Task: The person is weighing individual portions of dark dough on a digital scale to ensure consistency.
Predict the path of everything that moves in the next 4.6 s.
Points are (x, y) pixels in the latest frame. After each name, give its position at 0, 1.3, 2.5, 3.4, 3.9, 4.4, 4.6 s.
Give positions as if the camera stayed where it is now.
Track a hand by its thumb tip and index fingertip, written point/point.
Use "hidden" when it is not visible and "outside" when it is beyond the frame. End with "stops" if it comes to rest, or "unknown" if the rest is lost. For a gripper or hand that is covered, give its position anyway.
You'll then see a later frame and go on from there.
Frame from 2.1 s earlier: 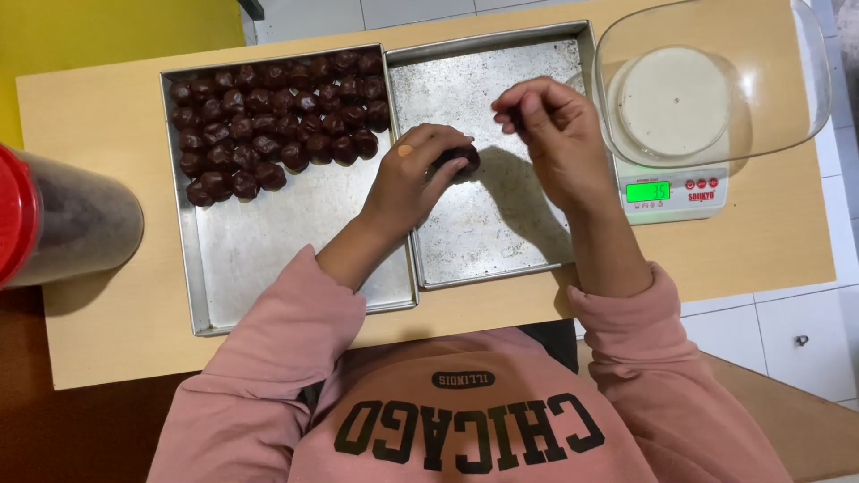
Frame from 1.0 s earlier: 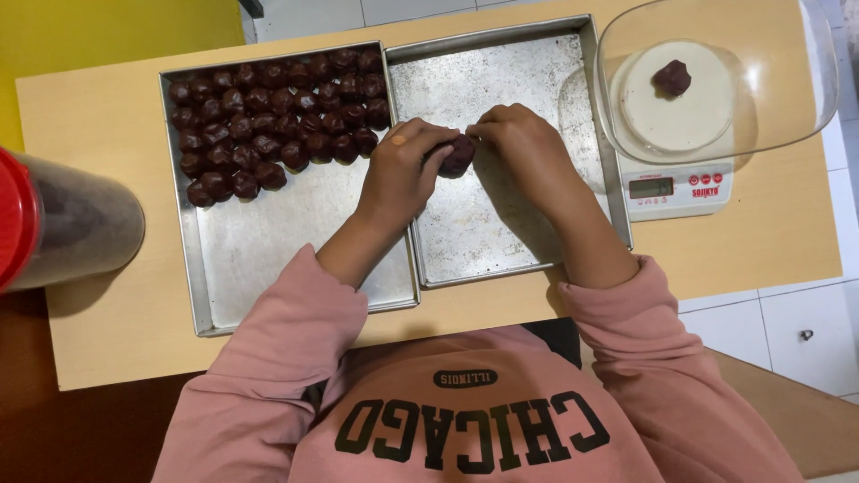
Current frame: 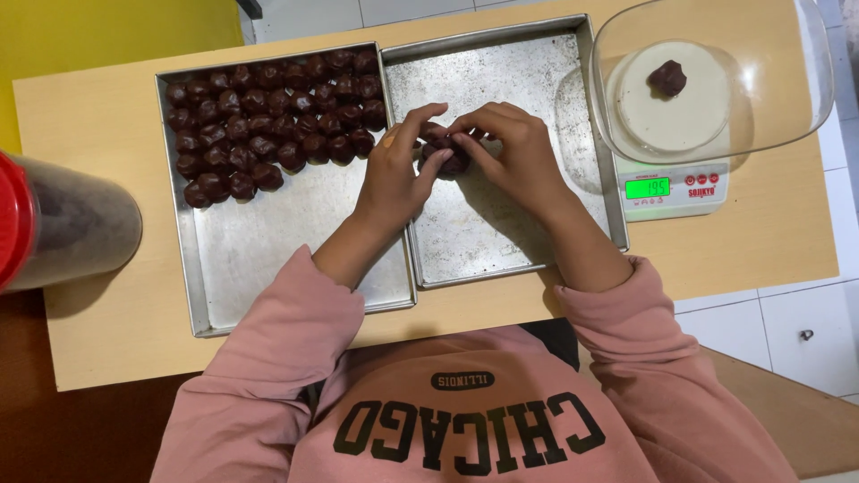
small dark dough ball: (667, 79) (667, 79) (667, 79) (672, 76) (560, 97) hidden hidden
left hand: (447, 152)/(445, 107) (447, 155)/(450, 123) (439, 163)/(446, 123) (444, 153)/(454, 124) (420, 142)/(440, 116) (417, 141)/(438, 114) (418, 144)/(436, 107)
right hand: (456, 136)/(452, 131) (716, 69)/(698, 64) (451, 151)/(444, 145) (647, 79)/(675, 46) (579, 62)/(561, 83) (486, 102)/(495, 163) (442, 148)/(440, 143)

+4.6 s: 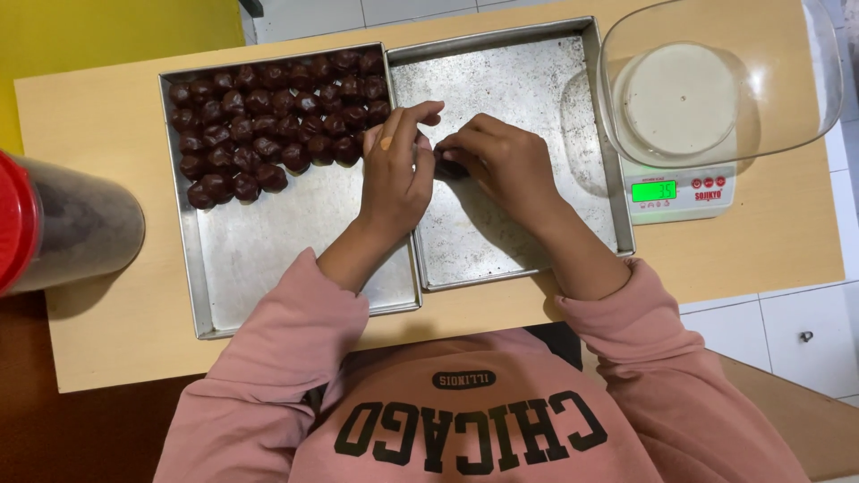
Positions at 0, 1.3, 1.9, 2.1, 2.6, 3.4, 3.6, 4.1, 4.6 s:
small dark dough ball: hidden (503, 111) (505, 122) (505, 124) (506, 130) (687, 50) (715, 84) (703, 94) (703, 94)
left hand: (422, 144)/(441, 107) (425, 143)/(446, 113) (421, 142)/(441, 107) (421, 142)/(441, 107) (421, 141)/(441, 105) (427, 147)/(449, 114) (429, 149)/(454, 119) (462, 170)/(455, 135) (453, 167)/(456, 141)
right hand: (447, 148)/(445, 144) (515, 93)/(501, 73) (449, 155)/(450, 138) (452, 149)/(448, 144) (499, 114)/(488, 112) (674, 25)/(668, 22) (695, 73)/(701, 51) (470, 145)/(464, 126) (458, 168)/(459, 142)

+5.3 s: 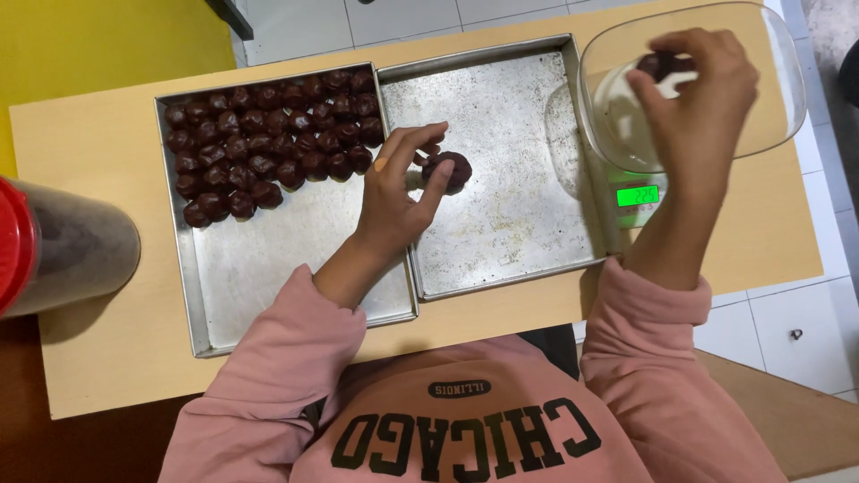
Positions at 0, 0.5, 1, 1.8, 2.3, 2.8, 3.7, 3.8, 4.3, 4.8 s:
small dark dough ball: (658, 66) (438, 148) (424, 134) (452, 145) (480, 149) (498, 133) (491, 122) (502, 97) (589, 99) (667, 101)
left hand: (449, 163)/(445, 128) (450, 158)/(441, 133) (429, 141)/(421, 115) (434, 150)/(426, 124) (429, 162)/(441, 131) (423, 156)/(437, 130) (452, 171)/(449, 149) (454, 174)/(451, 148) (460, 188)/(450, 154) (444, 199)/(440, 120)
right hand: (635, 75)/(649, 46) (446, 154)/(442, 142) (461, 163)/(450, 158) (441, 157)/(440, 123) (451, 160)/(453, 154) (493, 122)/(488, 105) (511, 100)/(478, 101) (507, 103)/(500, 71) (614, 64)/(629, 33) (457, 170)/(448, 136)

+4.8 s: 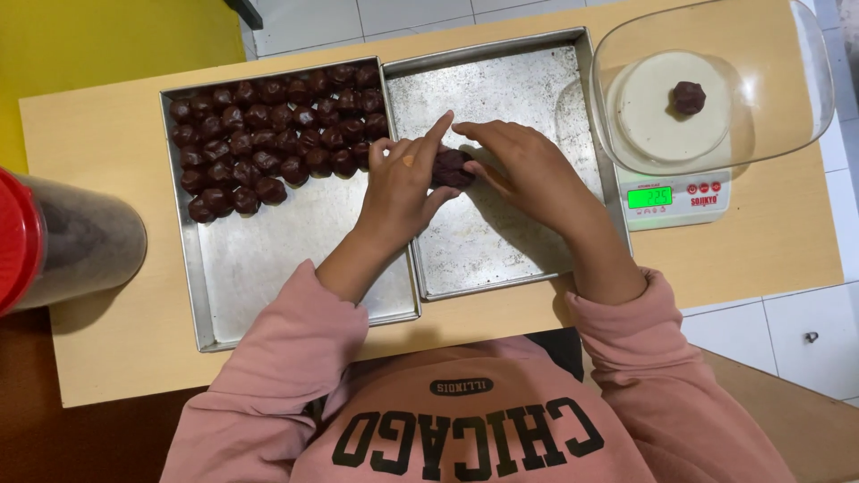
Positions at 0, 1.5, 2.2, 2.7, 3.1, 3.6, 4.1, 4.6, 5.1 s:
small dark dough ball: (687, 98) (685, 64) (435, 139) (441, 154) (441, 149) (428, 137) (439, 149) (681, 101) (672, 109)
left hand: (451, 196)/(448, 116) (469, 175)/(463, 132) (439, 139)/(448, 117) (441, 149)/(449, 129) (446, 150)/(445, 121) (432, 135)/(432, 107) (450, 158)/(447, 116) (460, 170)/(458, 140) (459, 178)/(457, 155)
right hand: (465, 167)/(457, 132) (668, 73)/(675, 38) (476, 130)/(474, 122) (443, 163)/(436, 136) (452, 152)/(445, 139) (457, 163)/(453, 134) (451, 153)/(449, 135) (662, 69)/(671, 45) (468, 166)/(461, 154)

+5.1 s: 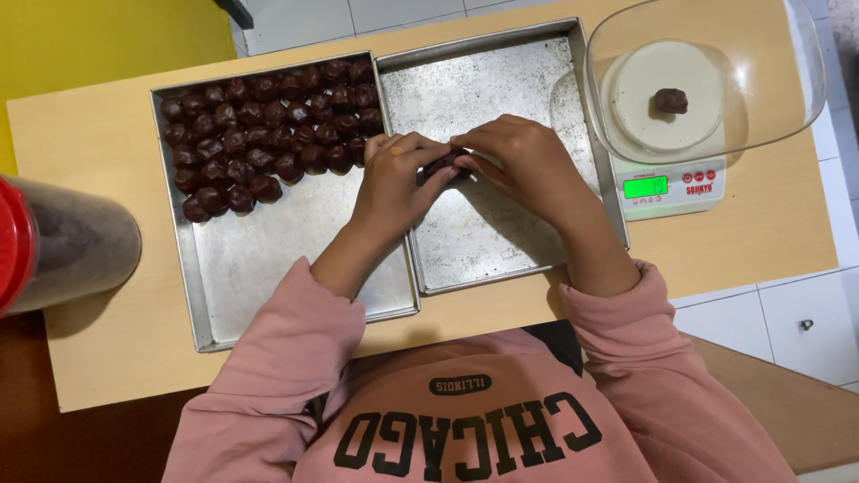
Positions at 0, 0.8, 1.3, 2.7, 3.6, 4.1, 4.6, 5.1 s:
small dark dough ball: (670, 101) (670, 101) (670, 101) (670, 101) (670, 101) (663, 76) (471, 152) (475, 148)
left hand: (455, 172)/(452, 150) (453, 163)/(455, 147) (450, 159)/(453, 143) (443, 152)/(450, 132) (421, 144)/(439, 122) (449, 163)/(451, 150) stops
right hand: (464, 160)/(457, 148) (654, 34)/(653, 11) (768, 57)/(770, 38) (587, 86)/(571, 82) (461, 151)/(451, 142) (659, 87)/(652, 71) (452, 169)/(454, 144) (450, 163)/(452, 151)

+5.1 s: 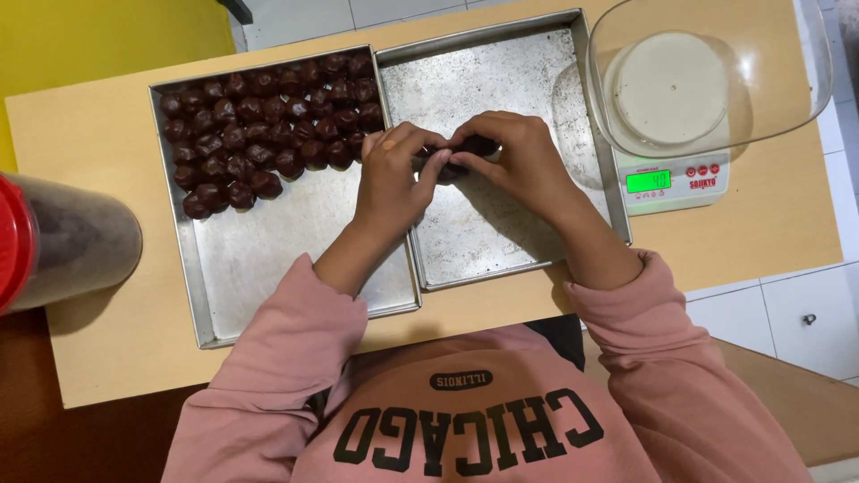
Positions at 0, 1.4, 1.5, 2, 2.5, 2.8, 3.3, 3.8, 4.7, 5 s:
small dark dough ball: (476, 144) hidden hidden hidden hidden hidden hidden (827, 166) (661, 89) (661, 89)
left hand: (447, 154)/(446, 148) (447, 158)/(447, 154) (448, 159)/(447, 154) (450, 157)/(449, 153) (450, 157)/(449, 152) (451, 158)/(450, 154) (450, 157)/(450, 153) (449, 158)/(448, 154) (461, 178)/(444, 123) (442, 187)/(432, 99)
right hand: (452, 158)/(453, 146) (581, 168)/(560, 163) (678, 165)/(663, 169) (749, 201)/(722, 168) (735, 196)/(713, 173) (739, 196)/(715, 173) (749, 201)/(717, 169) outside (472, 152)/(468, 123) (448, 174)/(441, 153)

